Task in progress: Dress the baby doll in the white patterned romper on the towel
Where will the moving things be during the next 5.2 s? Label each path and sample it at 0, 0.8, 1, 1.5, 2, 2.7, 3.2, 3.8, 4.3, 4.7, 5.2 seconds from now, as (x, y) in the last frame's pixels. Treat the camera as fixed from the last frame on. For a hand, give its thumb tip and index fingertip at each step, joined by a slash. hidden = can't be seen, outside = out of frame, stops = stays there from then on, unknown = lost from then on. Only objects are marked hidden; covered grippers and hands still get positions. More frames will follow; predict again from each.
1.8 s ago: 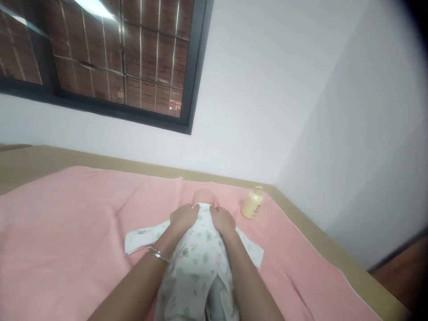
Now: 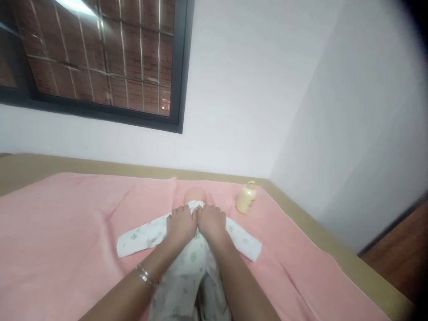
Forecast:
left hand: (197, 209)/(189, 213) (196, 213)/(191, 211) (191, 208)/(188, 214) (194, 212)/(189, 213) (196, 217)/(188, 214) (195, 215)/(186, 211) (199, 219)/(189, 210) (199, 219)/(191, 212) (197, 211)/(191, 213) (200, 225)/(192, 213) (199, 221)/(189, 211)
right hand: (201, 207)/(204, 213) (201, 210)/(204, 216) (198, 212)/(200, 222) (202, 212)/(203, 217) (203, 208)/(205, 217) (204, 207)/(205, 216) (208, 207)/(208, 216) (207, 208)/(207, 216) (206, 219)/(207, 227) (207, 206)/(207, 216) (207, 218)/(207, 226)

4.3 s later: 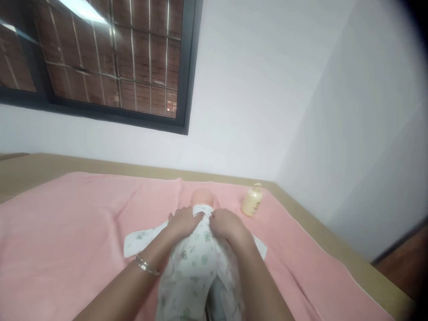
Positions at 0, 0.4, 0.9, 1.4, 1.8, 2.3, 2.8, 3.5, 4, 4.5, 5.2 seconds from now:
left hand: (202, 212)/(197, 214) (206, 225)/(198, 213) (205, 221)/(195, 211) (198, 207)/(192, 213) (195, 207)/(191, 215) stops
right hand: (212, 220)/(213, 227) (213, 207)/(212, 217) (213, 219)/(213, 226) (210, 207)/(212, 216) stops

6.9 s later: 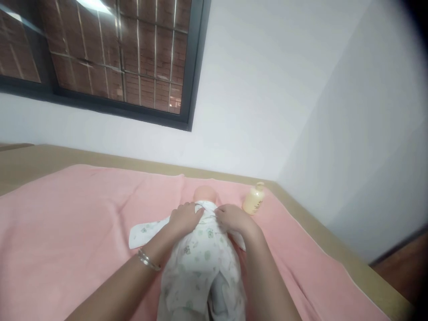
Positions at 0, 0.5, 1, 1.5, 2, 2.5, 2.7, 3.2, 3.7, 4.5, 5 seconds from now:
right hand: (218, 210)/(218, 220) (214, 205)/(214, 215) (214, 203)/(214, 211) (212, 205)/(213, 211) (211, 212)/(212, 215) (211, 211)/(212, 213) (212, 209)/(212, 213) (212, 216)/(211, 218) (211, 210)/(212, 214) (211, 212)/(214, 216) (211, 213)/(214, 218)

